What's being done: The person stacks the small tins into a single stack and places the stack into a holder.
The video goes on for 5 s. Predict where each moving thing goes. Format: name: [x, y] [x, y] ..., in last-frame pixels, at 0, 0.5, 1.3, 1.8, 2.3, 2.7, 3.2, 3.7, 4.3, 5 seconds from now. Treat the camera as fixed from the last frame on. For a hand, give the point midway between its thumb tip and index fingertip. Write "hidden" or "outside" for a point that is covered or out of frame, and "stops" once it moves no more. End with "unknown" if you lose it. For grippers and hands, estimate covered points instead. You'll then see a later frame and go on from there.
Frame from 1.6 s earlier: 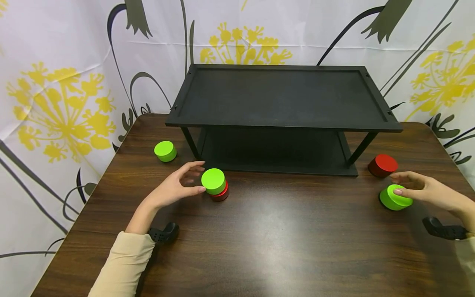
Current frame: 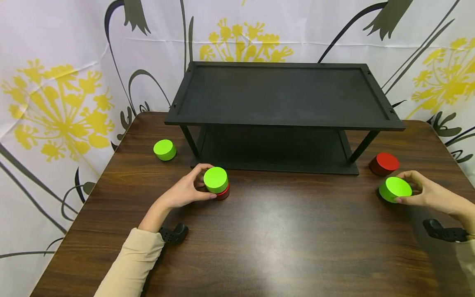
stack of red and green tins: [217, 183] [218, 183] [224, 181] [228, 181] [237, 181] [249, 184] [258, 185] [262, 186] [267, 187] [268, 189]
green round tin: [395, 190] [390, 177] [371, 170] [360, 169] [348, 167] [335, 165] [320, 167] [309, 167] [293, 168] [280, 174]
left hand: [206, 181] [208, 181] [213, 180] [217, 179] [226, 180] [237, 182] [246, 183] [251, 184] [255, 185] [258, 185]
right hand: [383, 188] [378, 175] [360, 167] [349, 167] [338, 165] [323, 163] [309, 165] [298, 164] [282, 167] [269, 172]

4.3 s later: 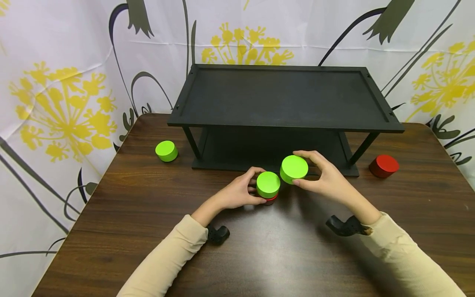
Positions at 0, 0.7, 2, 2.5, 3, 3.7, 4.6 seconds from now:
green round tin: [294, 169] [281, 175] [274, 177] stops
right hand: [283, 168] [270, 173] [265, 175] [264, 175] [265, 175] [292, 163] [342, 158]

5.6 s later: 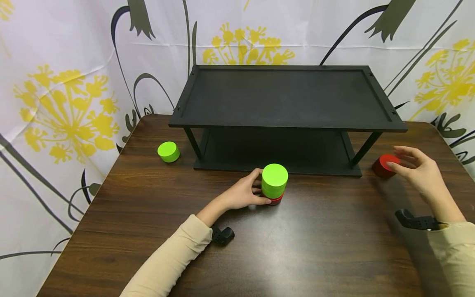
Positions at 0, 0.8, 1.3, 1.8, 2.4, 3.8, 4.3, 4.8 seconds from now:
red round tin: [385, 166] [385, 166] [385, 167] [384, 167] [385, 167] [397, 158] [406, 147] [418, 137]
right hand: [376, 156] [378, 158] [377, 161] [378, 162] [379, 163] [391, 155] [399, 143] [413, 133]

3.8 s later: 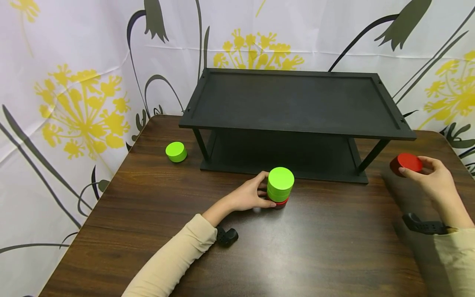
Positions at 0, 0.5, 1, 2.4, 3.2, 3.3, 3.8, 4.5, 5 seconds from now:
red round tin: [406, 165] [416, 154] [429, 144] [429, 131] [375, 142] [369, 144] [331, 155] [304, 167] [292, 171]
right hand: [398, 163] [407, 150] [422, 140] [420, 128] [367, 141] [360, 143] [323, 153] [297, 166] [285, 169]

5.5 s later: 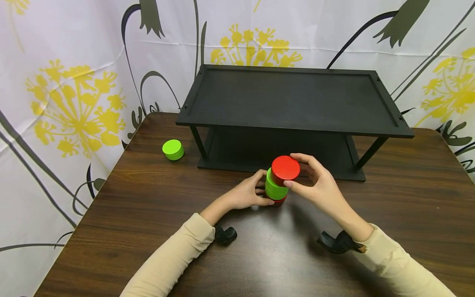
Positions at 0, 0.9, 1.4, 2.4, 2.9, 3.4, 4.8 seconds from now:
left hand: [264, 188] [264, 188] [263, 187] [233, 167] [200, 156] [170, 148] [161, 149]

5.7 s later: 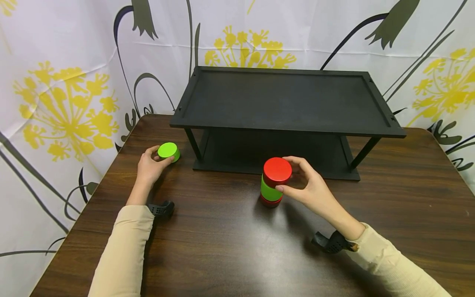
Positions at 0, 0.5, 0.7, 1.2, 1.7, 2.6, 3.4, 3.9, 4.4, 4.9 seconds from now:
green round tin: [168, 152] [162, 151] [155, 148] [143, 131] [140, 115] [189, 113] [255, 147] [269, 158] [276, 162] [278, 161]
left hand: [157, 151] [150, 151] [143, 147] [133, 131] [132, 117] [177, 115] [242, 148] [256, 157] [262, 162] [263, 162]

